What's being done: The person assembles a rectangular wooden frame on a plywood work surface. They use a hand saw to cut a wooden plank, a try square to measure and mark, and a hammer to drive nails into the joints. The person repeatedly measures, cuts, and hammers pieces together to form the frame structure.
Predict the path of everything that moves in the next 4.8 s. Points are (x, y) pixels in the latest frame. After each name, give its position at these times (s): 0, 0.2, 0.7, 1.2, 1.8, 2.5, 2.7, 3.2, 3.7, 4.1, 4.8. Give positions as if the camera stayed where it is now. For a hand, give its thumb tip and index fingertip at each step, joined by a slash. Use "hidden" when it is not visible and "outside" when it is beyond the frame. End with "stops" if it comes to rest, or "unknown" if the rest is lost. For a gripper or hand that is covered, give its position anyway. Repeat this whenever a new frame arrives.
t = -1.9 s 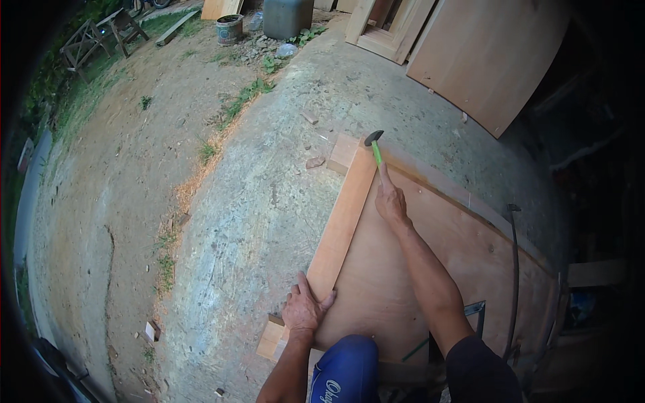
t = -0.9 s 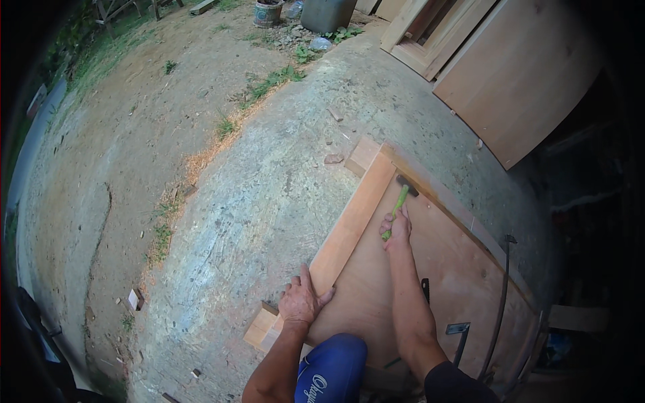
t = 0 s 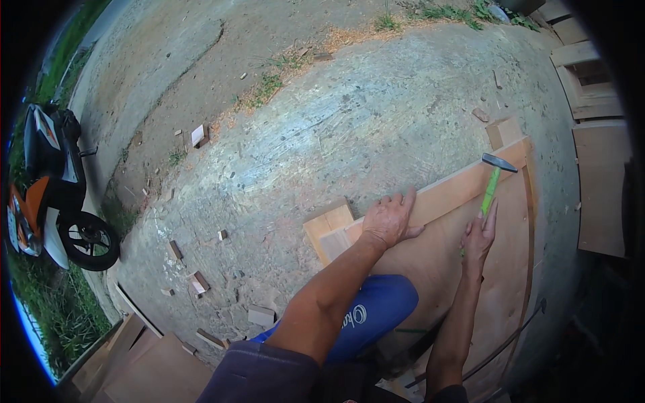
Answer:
green-handled hammer: (493, 183) (462, 199) (445, 192) (439, 363) (363, 383) (355, 382) stops
long metal bar clamp: (499, 349) (499, 349) (499, 349) (499, 349) (499, 349) (499, 349) (499, 349) (460, 360) (456, 358) (450, 315) (446, 282)
left hand: (419, 231)/(409, 188) (423, 233)/(413, 190) (419, 229)/(410, 187) (416, 217)/(405, 173) (337, 236)/(338, 203) (294, 293)/(297, 272) (278, 294)/(280, 273) (275, 315)/(278, 299) (244, 303)/(244, 287) (197, 320)/(186, 298) (393, 317)/(396, 303)
right hand: (481, 214)/(494, 200) (455, 235)/(467, 217) (448, 232)/(454, 215) (413, 354)/(427, 356) (350, 373)/(353, 375) (400, 392)/(407, 393) (386, 387)/(389, 385) (389, 385)/(397, 379) (381, 394)/(388, 389) (373, 366)/(384, 360) (358, 327)/(382, 331)

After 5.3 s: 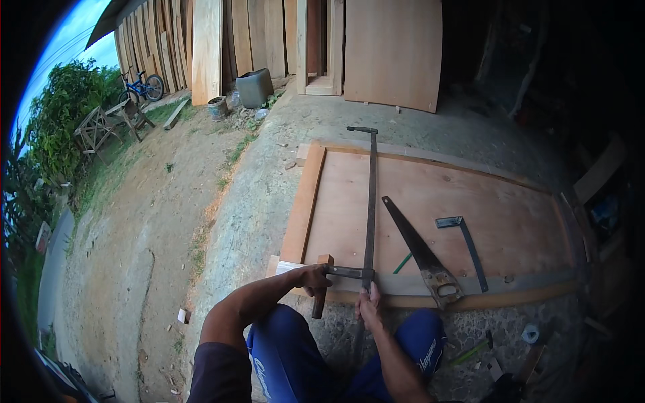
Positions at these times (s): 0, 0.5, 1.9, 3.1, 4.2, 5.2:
long metal bar clamp: (370, 232) (351, 237) (351, 239) (347, 245) stops
left hand: (332, 285)/(332, 278) (313, 302)/(315, 298) (305, 301)/(307, 298) (299, 307)/(300, 308) (298, 305)/(301, 306) (294, 288)/(294, 292)
right hand: (362, 290)/(363, 283) (345, 305)/(350, 294) (338, 302)/(349, 289) (332, 310)/(333, 313) (336, 308)/(332, 318) (332, 309)/(332, 318)

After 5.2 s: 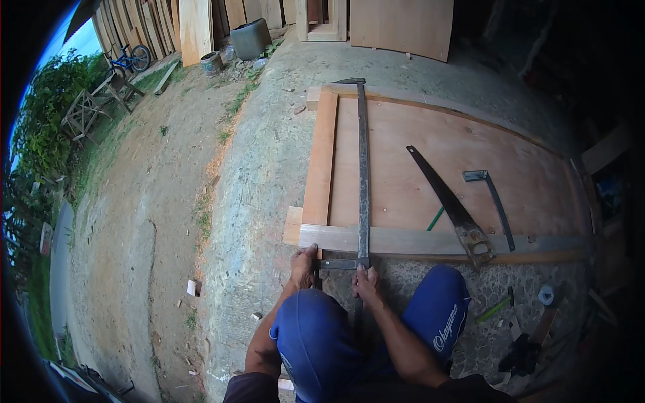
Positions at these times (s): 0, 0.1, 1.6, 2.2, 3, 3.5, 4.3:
left hand: (315, 244)/(315, 249) (313, 244)/(314, 247) (323, 282)/(322, 289) (310, 293)/(318, 301) (306, 293)/(319, 299) (316, 243)/(321, 250) (317, 243)/(318, 250)

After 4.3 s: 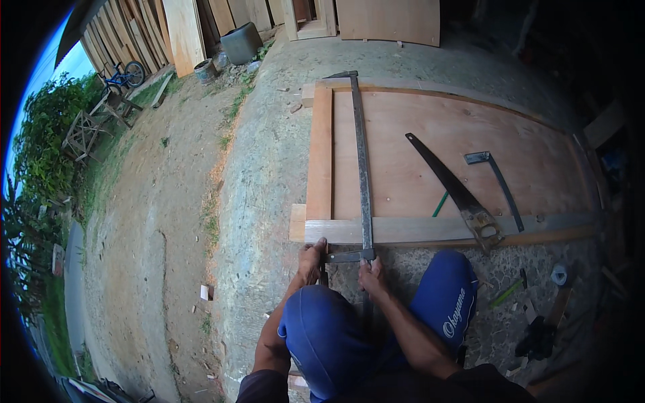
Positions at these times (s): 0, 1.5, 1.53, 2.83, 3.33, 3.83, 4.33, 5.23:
left hand: (324, 238)/(325, 245) (329, 275)/(343, 278) (329, 277)/(341, 280) (336, 281)/(341, 281) (333, 284)/(339, 287) (332, 277)/(336, 280) (332, 284)/(332, 285) (336, 284)/(335, 287)

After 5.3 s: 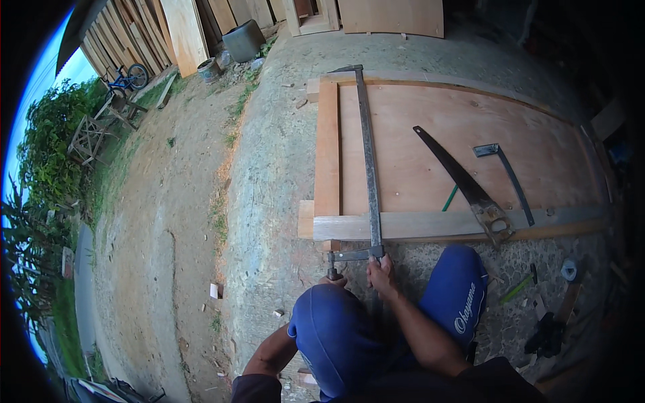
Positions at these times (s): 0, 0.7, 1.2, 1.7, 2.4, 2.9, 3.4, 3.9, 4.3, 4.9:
green-handled hammer: (520, 286) (520, 286) (520, 286) (525, 283) (317, 204) (316, 200) (333, 192) (326, 96) (317, 85) (318, 83)
long metal bar clamp: (372, 182) (380, 185) (367, 155) stops
left hand: (347, 279)/(345, 280) (348, 284)/(350, 281) (323, 258)/(305, 255) (319, 217)/(299, 222) (317, 219)/(307, 222) (317, 220)/(306, 223) (319, 198)/(302, 194) (329, 181)/(326, 196) (333, 181)/(330, 195) (335, 183)/(332, 196)
right hand: (369, 257)/(373, 260) (371, 257)/(375, 261) (520, 253)/(525, 245) (519, 280)/(517, 280) (358, 227)/(344, 207) (357, 228)/(339, 208) (357, 218)/(353, 195) (356, 120)/(353, 102) (346, 97)/(342, 83) (340, 89)/(337, 77)

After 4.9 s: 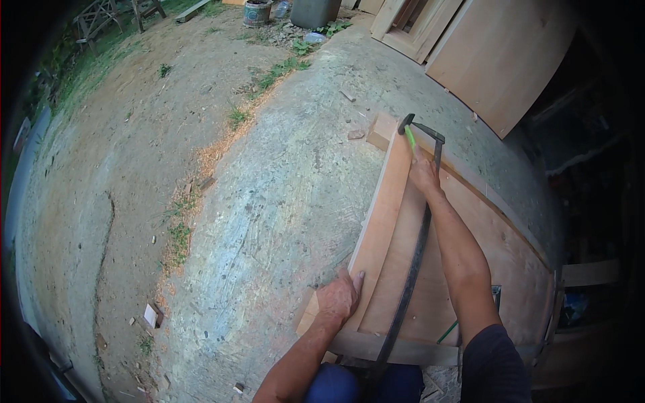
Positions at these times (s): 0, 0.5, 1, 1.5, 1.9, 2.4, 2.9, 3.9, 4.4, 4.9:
green-handled hammer: (410, 137) (392, 140) (383, 158) (424, 329) (502, 358) outside outside stops
left hand: (361, 275)/(345, 280) (365, 274)/(349, 279) (362, 272)/(346, 276) (357, 265)/(345, 265) (334, 252)/(320, 231) (323, 258)/(321, 226) (368, 302)/(368, 270) (353, 304)/(358, 280) (377, 333)/(385, 313) (372, 346)/(378, 326)
right hand: (420, 156)/(423, 138) (414, 138)/(402, 135) (403, 194)/(400, 170) (402, 346)/(411, 334) (473, 383)/(489, 369) outside outside outside outside outside

